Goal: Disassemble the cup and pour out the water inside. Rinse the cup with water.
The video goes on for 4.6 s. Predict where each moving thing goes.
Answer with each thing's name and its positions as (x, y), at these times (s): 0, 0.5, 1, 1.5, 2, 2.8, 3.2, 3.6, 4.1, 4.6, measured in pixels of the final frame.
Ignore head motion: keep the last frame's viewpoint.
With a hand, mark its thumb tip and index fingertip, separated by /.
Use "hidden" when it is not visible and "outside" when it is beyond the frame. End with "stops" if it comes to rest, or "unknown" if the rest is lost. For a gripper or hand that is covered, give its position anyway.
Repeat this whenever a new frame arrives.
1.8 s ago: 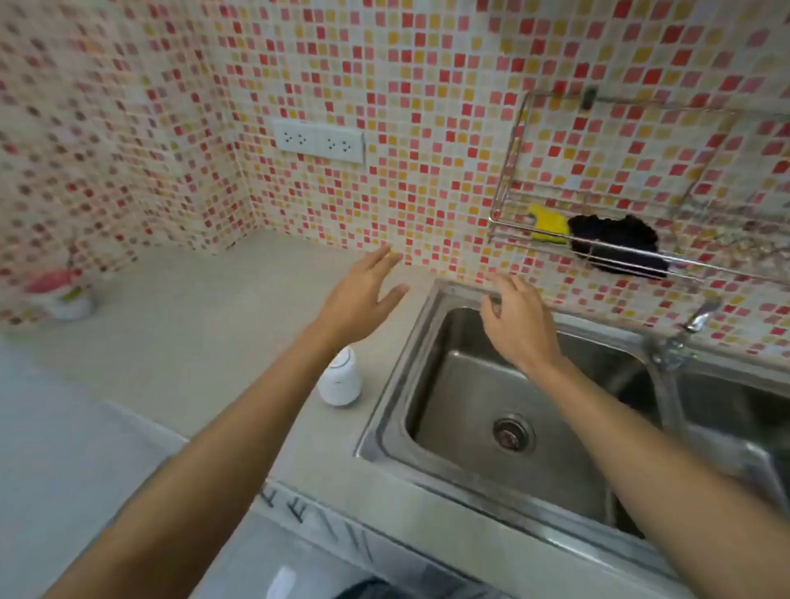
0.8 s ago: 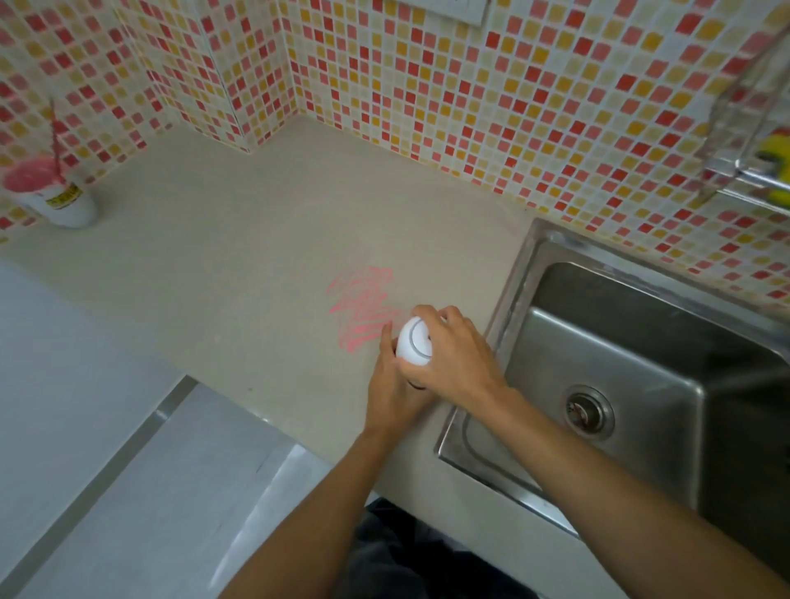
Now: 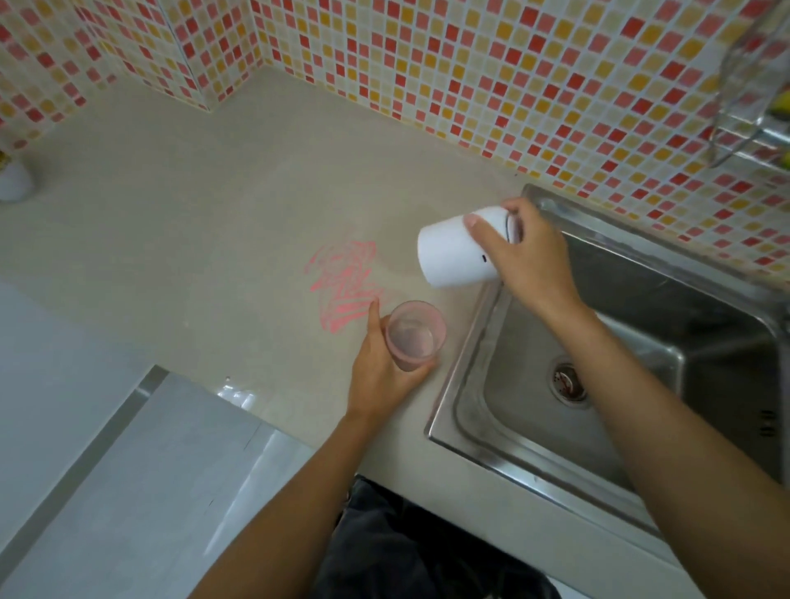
white cylindrical cup cover: (464, 248) (471, 259) (454, 269) stops
clear plastic cup: (415, 333) (415, 332) (415, 333) (459, 364) (570, 379) (571, 373) (581, 371) (635, 346) (697, 302) (757, 303)
left hand: (441, 357)/(371, 292) (439, 359)/(381, 300) (441, 358)/(399, 308) (474, 396)/(454, 343) (563, 412)/(567, 359) (539, 369)/(583, 345) (551, 374)/(595, 341) (617, 355)/(636, 319) (677, 337)/(696, 266) (757, 342)/(758, 259)
right hand: (469, 219)/(492, 211) (457, 267)/(477, 259) (434, 303)/(471, 259) (540, 423)/(571, 391) (600, 445)/(634, 429) (602, 446)/(635, 431) (606, 447)/(637, 432) (709, 418)/(735, 392) outside outside

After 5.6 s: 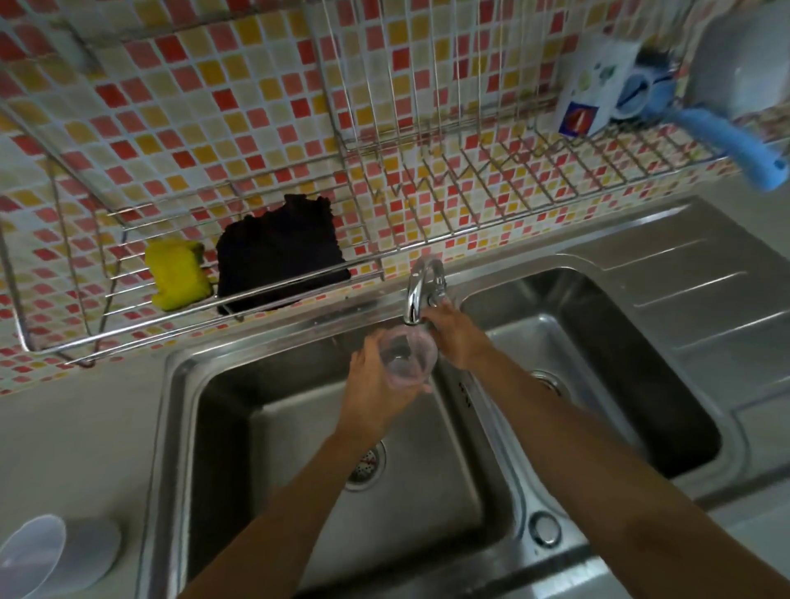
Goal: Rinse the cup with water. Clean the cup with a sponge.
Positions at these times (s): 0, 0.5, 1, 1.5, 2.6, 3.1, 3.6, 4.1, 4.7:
clear plastic cup: (407, 354) (419, 353) (416, 354) (409, 351) (364, 413) (336, 411) (227, 434) (160, 437) (199, 419)
yellow sponge: (178, 273) (178, 273) (178, 273) (178, 273) (178, 273) (178, 273) (178, 273) (168, 266) (227, 432)
left hand: (438, 386)/(400, 335) (446, 382)/(408, 330) (446, 383)/(404, 331) (442, 379)/(401, 327) (335, 430)/(361, 389) (318, 438)/(333, 393) (252, 456)/(208, 412) (189, 468)/(129, 413) (212, 442)/(185, 392)
right hand: (426, 331)/(416, 322) (427, 334)/(415, 329) (426, 323)/(429, 325) (450, 303)/(446, 312) (474, 411)/(465, 378) (451, 402)/(455, 371) (151, 315)/(134, 279) (160, 277)/(164, 256) (247, 463)/(208, 438)

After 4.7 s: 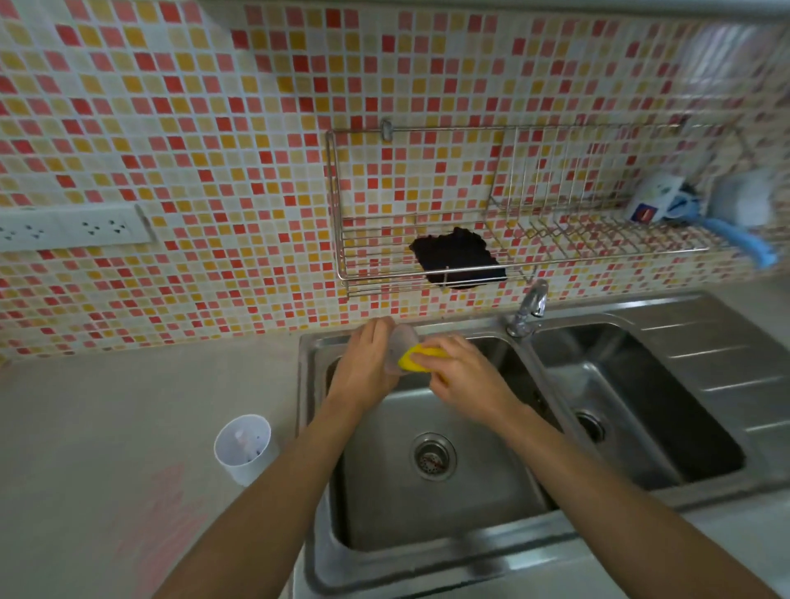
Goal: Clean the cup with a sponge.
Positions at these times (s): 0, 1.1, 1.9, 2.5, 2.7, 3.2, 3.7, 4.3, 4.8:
clear plastic cup: (399, 348) (448, 355) (438, 350) (433, 351) (432, 354) (423, 343) (429, 352) (434, 359) (436, 348)
yellow sponge: (420, 358) (460, 369) (445, 357) (441, 364) (442, 374) (438, 360) (440, 366) (457, 385) (441, 362)
left hand: (404, 366)/(394, 327) (456, 376)/(449, 336) (455, 369)/(437, 333) (441, 373)/(434, 334) (438, 381)/(437, 336) (444, 369)/(417, 322) (435, 372)/(431, 327) (440, 387)/(435, 337) (452, 377)/(434, 324)
right hand: (434, 379)/(410, 359) (482, 382)/(464, 368) (473, 376)/(443, 367) (463, 381)/(439, 368) (454, 382)/(437, 370) (455, 359)/(437, 349) (458, 373)/(438, 365) stops

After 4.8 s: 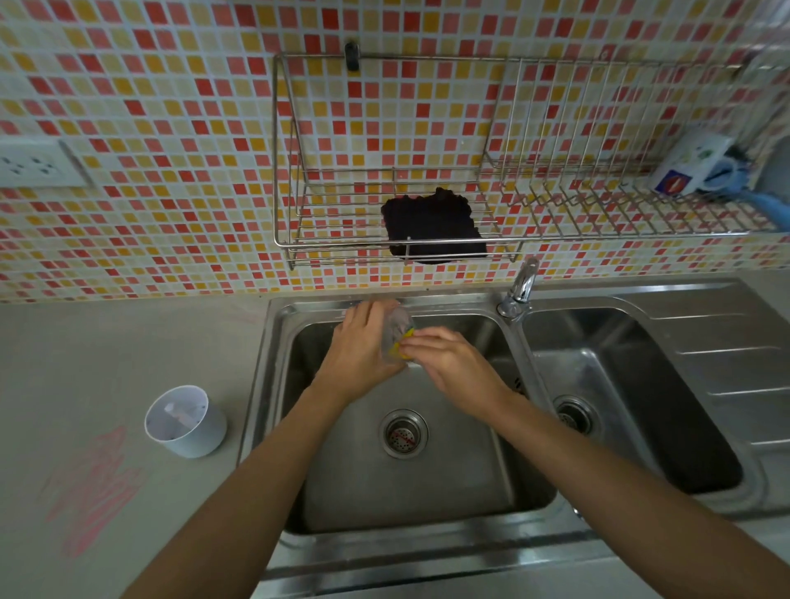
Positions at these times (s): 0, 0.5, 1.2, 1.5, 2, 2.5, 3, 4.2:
clear plastic cup: (395, 331) (392, 335) (398, 347) (394, 339) (386, 326) (389, 343) (392, 345) (385, 340)
yellow sponge: (402, 346) (404, 336) (407, 355) (409, 351) (402, 340) (411, 381) (412, 377) (395, 360)
left hand: (410, 364)/(395, 303) (401, 360)/(399, 306) (403, 372)/(410, 321) (396, 365)/(401, 308) (403, 357)/(382, 300) (385, 371)/(395, 315) (386, 371)/(396, 315) (378, 372)/(390, 314)
right hand: (421, 365)/(399, 350) (435, 359)/(406, 348) (428, 371)/(401, 362) (426, 371)/(404, 355) (418, 350)/(396, 339) (409, 369)/(386, 358) (410, 381)/(391, 362) (408, 370)/(386, 358)

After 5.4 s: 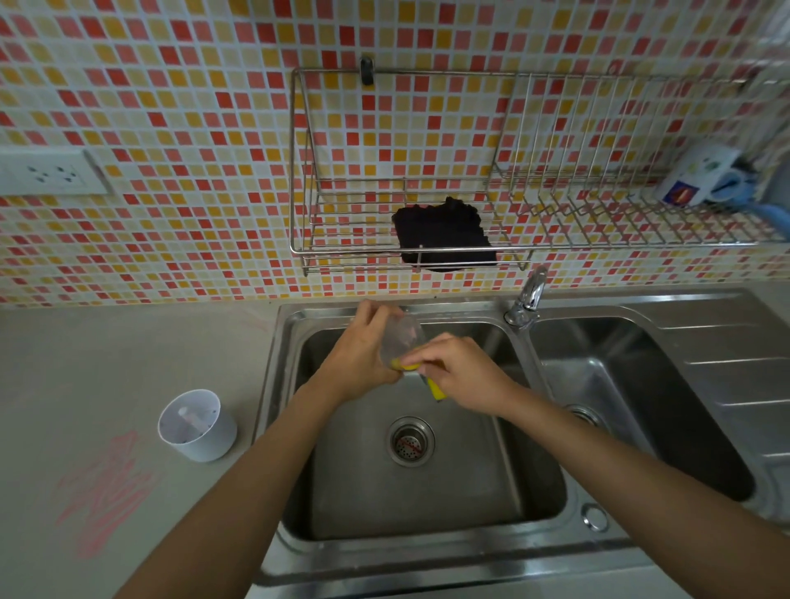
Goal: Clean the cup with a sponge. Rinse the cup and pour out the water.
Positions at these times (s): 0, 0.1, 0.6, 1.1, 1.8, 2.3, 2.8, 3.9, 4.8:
clear plastic cup: (400, 341) (402, 344) (408, 348) (403, 339) (396, 346) (395, 342) (378, 346) (415, 351) (519, 347)
yellow sponge: (423, 377) (410, 363) (419, 351) (419, 345) (408, 368) (404, 348) (421, 350) (373, 237) (373, 237)
left hand: (404, 376)/(401, 315) (403, 378)/(408, 318) (406, 379)/(420, 318) (410, 373)/(413, 308) (397, 381)/(403, 316) (400, 377)/(403, 311) (388, 375)/(380, 312) (427, 382)/(419, 342) (534, 375)/(519, 332)
right hand: (423, 366)/(400, 357) (430, 371)/(403, 363) (442, 378)/(412, 361) (441, 377)/(415, 355) (419, 371)/(398, 362) (418, 356)/(399, 345) (420, 336)/(410, 318) (492, 359)/(482, 349) (507, 338)/(498, 335)

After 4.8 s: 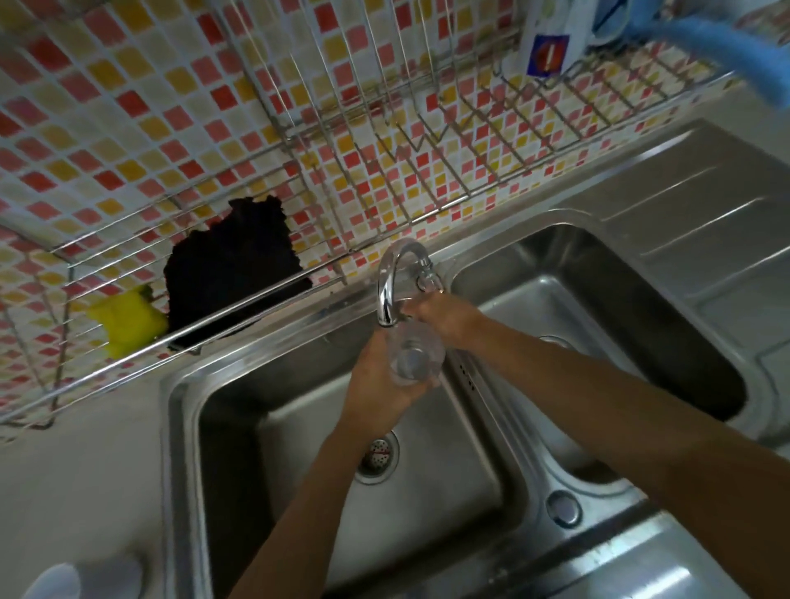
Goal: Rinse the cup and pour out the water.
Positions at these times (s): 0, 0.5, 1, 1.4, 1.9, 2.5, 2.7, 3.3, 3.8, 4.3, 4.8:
clear plastic cup: (412, 353) (413, 347) (410, 375) (414, 370) (408, 363) (406, 353) (399, 365) (376, 460) (304, 453) (206, 567) outside
left hand: (439, 383)/(408, 331) (442, 371)/(412, 328) (437, 402)/(404, 355) (441, 393)/(406, 341) (433, 388)/(404, 335) (434, 375)/(400, 328) (431, 387)/(394, 336) (395, 464)/(386, 413) (348, 457)/(352, 438) (269, 583)/(239, 531) outside
right hand: (418, 319)/(409, 317) (420, 323)/(410, 325) (414, 314)/(407, 318) (413, 313)/(408, 318) (426, 288)/(427, 288) (436, 282)/(428, 283) (471, 301)/(469, 294) (485, 410)/(482, 380) (494, 417)/(484, 382) (390, 571)/(404, 479) outside/(210, 530)

